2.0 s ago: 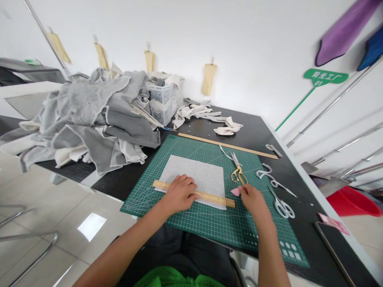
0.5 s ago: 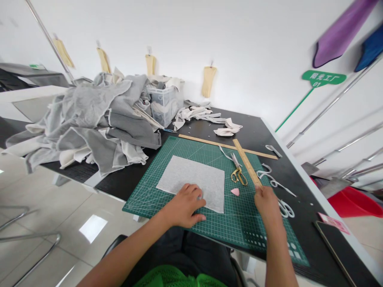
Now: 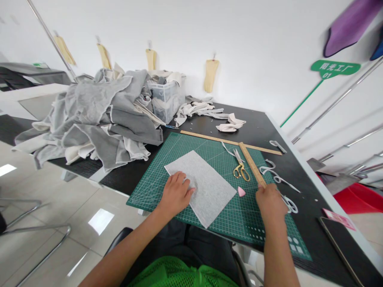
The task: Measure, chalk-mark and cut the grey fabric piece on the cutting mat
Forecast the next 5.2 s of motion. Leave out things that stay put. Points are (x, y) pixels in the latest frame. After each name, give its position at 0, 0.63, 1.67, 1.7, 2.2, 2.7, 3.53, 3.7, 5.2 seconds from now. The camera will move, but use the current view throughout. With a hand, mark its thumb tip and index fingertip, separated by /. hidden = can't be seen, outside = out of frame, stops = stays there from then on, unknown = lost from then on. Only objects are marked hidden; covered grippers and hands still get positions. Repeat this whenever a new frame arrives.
grey rectangular fabric piece: (202, 186) (200, 187) (198, 187) (198, 186) (195, 182) stops
short wide wooden ruler: (254, 167) (245, 171) stops
gold-handled scissors: (240, 166) (240, 166) (245, 171) (245, 171) (225, 184) (202, 256) (192, 263) (190, 264) (186, 248)
left hand: (193, 190)/(190, 187) (182, 180)/(183, 172) (184, 224)/(187, 217) (184, 224)/(187, 217) (188, 227)/(183, 205) (177, 221)/(180, 217) (173, 211)/(179, 214) (173, 214)/(178, 215) (173, 218)/(179, 218)
right hand: (261, 186)/(267, 189) (238, 181)/(237, 180) (250, 174)/(246, 178) (251, 173)/(246, 178) (245, 203)/(232, 212) (209, 277)/(206, 240) unknown

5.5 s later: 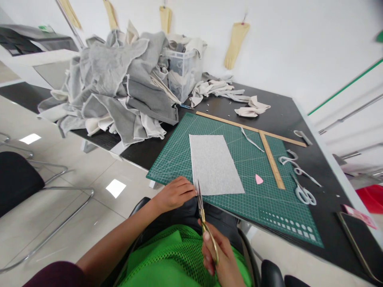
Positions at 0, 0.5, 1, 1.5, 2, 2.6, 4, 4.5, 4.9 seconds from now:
gold-handled scissors: (204, 222) (203, 224) (202, 223) (203, 219) (201, 215) (201, 217) (200, 209) stops
right hand: (205, 232)/(197, 223) (203, 234)/(194, 226) (202, 234)/(193, 226) (205, 228)/(196, 223) (203, 221)/(196, 222) (202, 223)/(195, 227) (200, 213)/(196, 220) (200, 215)/(196, 224) (199, 217)/(195, 225)

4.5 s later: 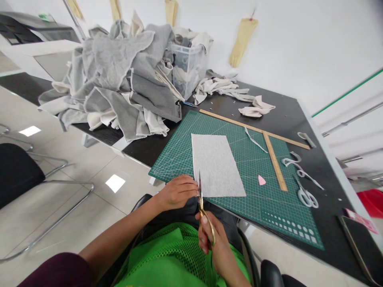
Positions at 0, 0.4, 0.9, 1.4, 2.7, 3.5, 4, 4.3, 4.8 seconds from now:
left hand: (193, 194)/(199, 196) (193, 194)/(199, 196) (193, 194)/(199, 196) (192, 194)/(199, 197) (192, 195)/(199, 196) (192, 195)/(200, 196) (191, 195)/(199, 197) (192, 196)/(199, 198) (194, 191)/(199, 188)
right hand: (203, 215)/(198, 223) (202, 216)/(197, 224) (205, 216)/(198, 223) (202, 219)/(197, 225) (201, 207)/(198, 217) (202, 210)/(197, 218) (200, 212)/(195, 219) (199, 213)/(193, 219) (206, 225)/(199, 228)

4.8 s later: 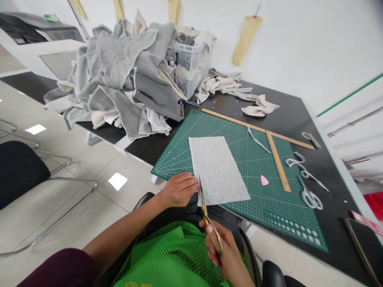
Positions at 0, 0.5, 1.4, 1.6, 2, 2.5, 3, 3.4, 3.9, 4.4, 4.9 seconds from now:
gold-handled scissors: (206, 215) (204, 206) (204, 211) (204, 210) (204, 206) (202, 203) (203, 203) (202, 204) (202, 207) (202, 204) (201, 201)
left hand: (196, 190)/(201, 187) (195, 191)/(200, 188) (196, 190)/(200, 189) (196, 190)/(200, 189) (196, 191)/(200, 188) (195, 191)/(199, 188) (195, 191)/(199, 189) (196, 191)/(199, 189) (195, 191)/(199, 189) (196, 191)/(199, 189) (188, 177)/(197, 174)
right hand: (208, 224)/(201, 227) (204, 213)/(202, 222) (203, 215)/(199, 223) (202, 217)/(198, 224) (204, 213)/(202, 222) (201, 208)/(201, 218) (203, 210)/(202, 220) (201, 212)/(199, 221) (200, 214)/(198, 223) (202, 210)/(199, 216) (203, 206)/(197, 212)

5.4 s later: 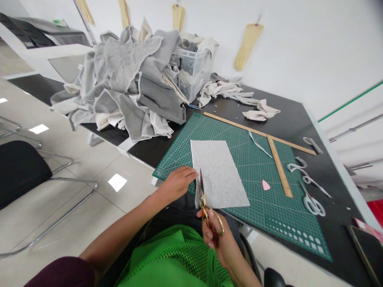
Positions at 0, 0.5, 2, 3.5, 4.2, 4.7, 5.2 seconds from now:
gold-handled scissors: (203, 204) (203, 204) (201, 206) (199, 199) (200, 198) (198, 192) (198, 193)
left hand: (190, 179)/(200, 177) (192, 184)/(198, 183) stops

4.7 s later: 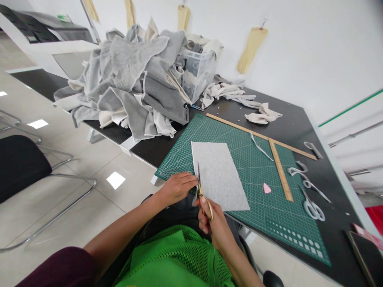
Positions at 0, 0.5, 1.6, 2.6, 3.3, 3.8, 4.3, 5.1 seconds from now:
grey rectangular fabric piece: (218, 176) (218, 176) (218, 176) (238, 196) (234, 194) (233, 194) (234, 195) (230, 192)
gold-handled scissors: (200, 193) (201, 194) (226, 210) (237, 245) (230, 241) (229, 244) (222, 235) (212, 223)
left hand: (191, 184)/(199, 185) (192, 185)/(199, 185) (194, 181)/(199, 182) (211, 209)/(214, 185) (206, 202)/(212, 201) (203, 202)/(210, 202) (202, 201)/(209, 205) (201, 199)/(207, 201)
right hand: (202, 197)/(196, 206) (200, 198)/(201, 213) (239, 214)/(222, 222) (248, 279)/(228, 247) (244, 261)/(227, 240) (239, 265)/(226, 248) unknown

